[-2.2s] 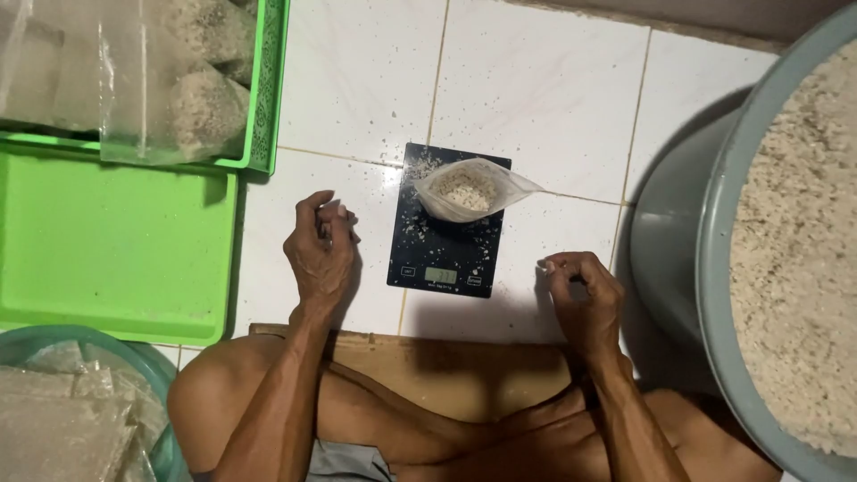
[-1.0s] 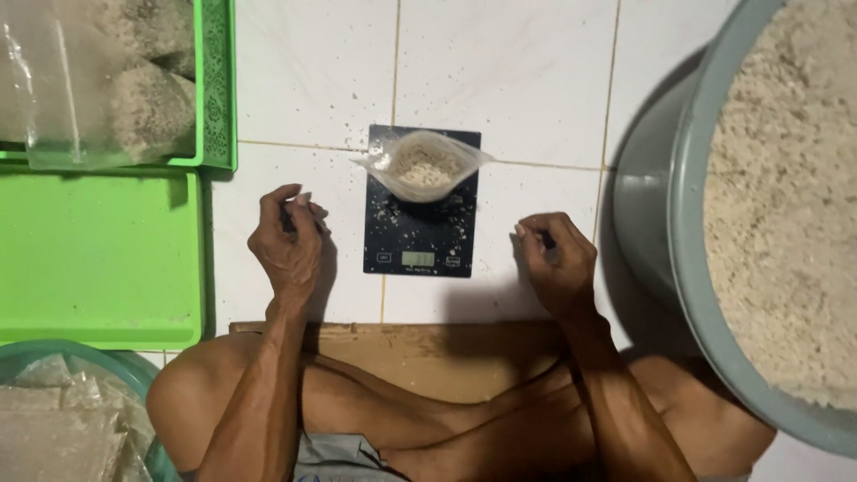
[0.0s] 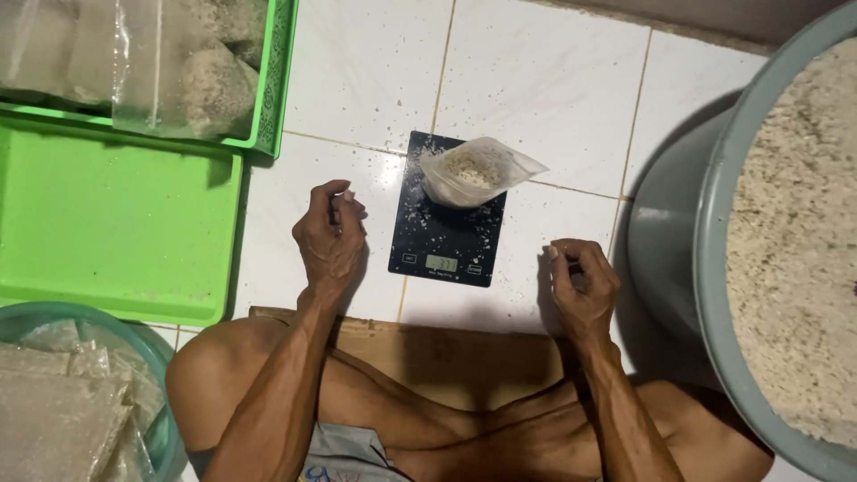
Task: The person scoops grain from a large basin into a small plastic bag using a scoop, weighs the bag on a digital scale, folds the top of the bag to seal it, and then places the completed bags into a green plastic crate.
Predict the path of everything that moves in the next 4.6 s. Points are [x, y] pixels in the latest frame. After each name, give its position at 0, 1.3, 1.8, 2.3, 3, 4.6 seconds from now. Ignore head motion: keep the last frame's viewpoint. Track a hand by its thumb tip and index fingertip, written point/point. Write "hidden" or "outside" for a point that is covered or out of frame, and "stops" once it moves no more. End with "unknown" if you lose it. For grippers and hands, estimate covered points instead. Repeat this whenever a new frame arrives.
left hand: [341, 195]/[347, 188] [350, 195]/[354, 191] [358, 226]/[362, 216] [382, 279]/[384, 265] [446, 326]/[446, 317] [379, 249]/[379, 242]
right hand: [558, 245]/[554, 254] [548, 256]/[549, 258] [612, 302]/[631, 281] [495, 211]/[500, 166] outside [492, 213]/[519, 170]

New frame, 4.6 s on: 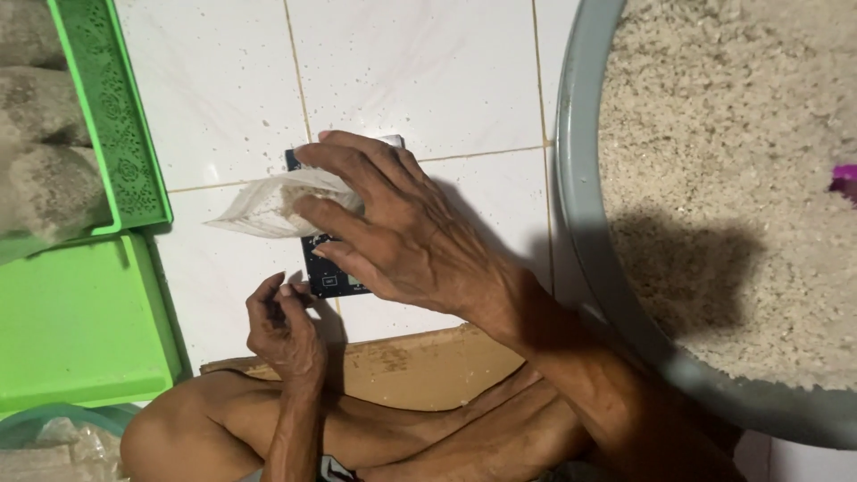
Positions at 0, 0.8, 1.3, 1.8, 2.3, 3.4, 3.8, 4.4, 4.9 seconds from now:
small clear plastic bag of grain: [284, 204] [346, 292] [715, 240] [710, 237] [687, 231] [655, 267] [409, 262] [295, 214] [308, 204]
left hand: [279, 288]/[283, 277] [393, 299]/[320, 246] [576, 305]/[575, 210] [567, 284]/[612, 188] [566, 284]/[605, 185] [540, 291]/[536, 222] [480, 283]/[372, 203] [361, 223]/[283, 196] [345, 248]/[239, 180]
right hand: [327, 243]/[304, 204] [345, 414]/[359, 418] outside [808, 299]/[777, 295] [755, 280]/[733, 291] [824, 370]/[824, 350] [463, 337]/[449, 351] [327, 240]/[318, 250] [323, 249]/[299, 186]

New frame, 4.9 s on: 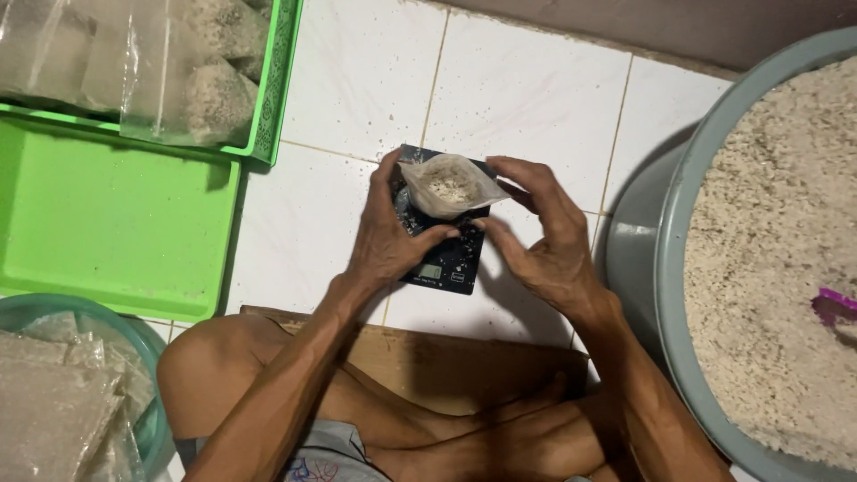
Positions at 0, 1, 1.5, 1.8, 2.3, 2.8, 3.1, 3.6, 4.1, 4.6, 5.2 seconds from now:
small clear plastic bag of grain: [449, 186] [444, 186] [444, 186] [444, 186] [444, 186] [444, 186] [444, 186] [444, 186] [444, 186] [494, 221] [766, 297]
left hand: [461, 231]/[396, 149] [329, 204]/[312, 190] [325, 205]/[317, 194] [328, 208]/[322, 197] [331, 209]/[326, 197] [330, 206]/[326, 194] [334, 201]/[329, 189] [338, 200]/[333, 191] [341, 204]/[336, 198] [503, 289]/[422, 190] [727, 350]/[698, 276]
right hand: [479, 219]/[498, 164] [512, 255]/[526, 229] [512, 261]/[522, 240] [510, 260]/[521, 238] [481, 219]/[500, 182] [451, 216]/[461, 185] [449, 215]/[455, 189] [454, 210]/[466, 189] [450, 214]/[469, 196] [531, 255]/[533, 256] outside

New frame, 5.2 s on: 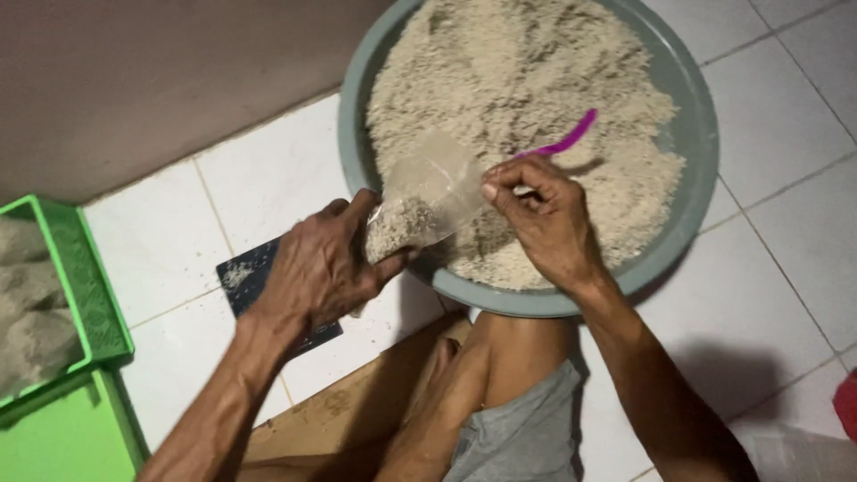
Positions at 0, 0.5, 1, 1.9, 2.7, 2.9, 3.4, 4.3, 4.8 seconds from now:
small clear plastic bag of grain: [422, 201] [451, 205] [448, 210] [438, 206] [302, 274] [279, 294] [207, 282] [225, 277] [225, 277]
left hand: [411, 255]/[379, 219] [398, 261]/[383, 225] [397, 261]/[385, 215] [399, 264]/[385, 211] [351, 312]/[277, 253] [255, 301]/[253, 279] [166, 286]/[180, 285] [166, 349]/[157, 339] [164, 356]/[167, 347]
right hand: [487, 190]/[487, 191] [517, 212]/[508, 217] [508, 215]/[500, 220] [494, 215]/[489, 222] [320, 288]/[310, 289] [292, 282]/[289, 287] [238, 262]/[239, 267] [281, 242]/[269, 224] [286, 218]/[287, 221]

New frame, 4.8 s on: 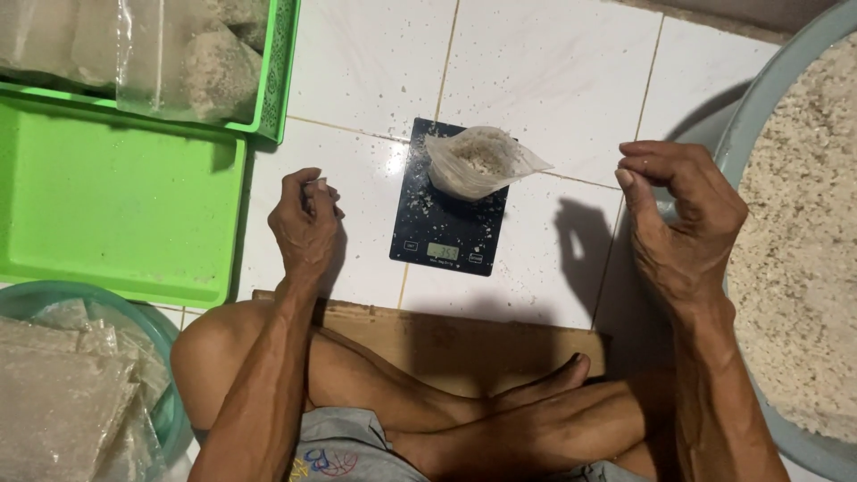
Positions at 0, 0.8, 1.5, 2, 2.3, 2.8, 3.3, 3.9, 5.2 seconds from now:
small clear plastic bag of grain: [478, 162] [478, 162] [478, 162] [478, 162] [479, 170] [485, 189] [486, 183] [505, 327] [553, 371]
left hand: [319, 184]/[321, 174] [329, 189]/[330, 185] outside [414, 214]/[402, 175] [422, 203]/[404, 149] [441, 202]/[440, 150] [444, 175]/[455, 168] [448, 291]/[475, 296] [495, 320]/[515, 323]
right hand: [624, 163]/[627, 169] [618, 170]/[620, 172] outside [599, 256]/[619, 204] [516, 209]/[544, 148] [519, 222]/[535, 154] [524, 195]/[523, 170] [604, 303]/[609, 290] [611, 420]/[632, 395]

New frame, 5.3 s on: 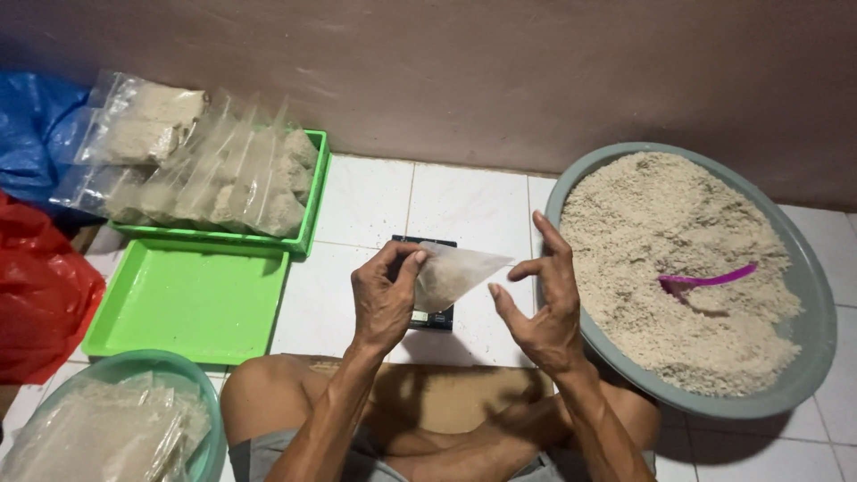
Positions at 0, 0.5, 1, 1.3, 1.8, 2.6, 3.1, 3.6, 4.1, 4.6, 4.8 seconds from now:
small clear plastic bag of grain: [450, 276] [440, 293] [445, 295] [477, 314] [468, 321] [448, 324] [447, 316] [448, 317] [409, 301] [267, 284] [239, 288]
left hand: [421, 249]/[430, 251] [408, 263]/[418, 263] [407, 275]/[408, 255] [475, 294]/[474, 282] [474, 306]/[468, 300] [432, 311]/[439, 310] [428, 302]/[428, 306] [413, 300]/[413, 305] [371, 292]/[369, 295] [338, 335]/[314, 271] [295, 321]/[271, 279]
right hand: [493, 285]/[511, 273] [484, 282]/[487, 270] [473, 280]/[472, 282] [484, 286]/[484, 290] [488, 295]/[485, 294] [458, 306]/[459, 300] [456, 296]/[454, 301] [464, 297]/[460, 301] [435, 277]/[430, 280] [318, 246]/[318, 252] [254, 242]/[251, 249]

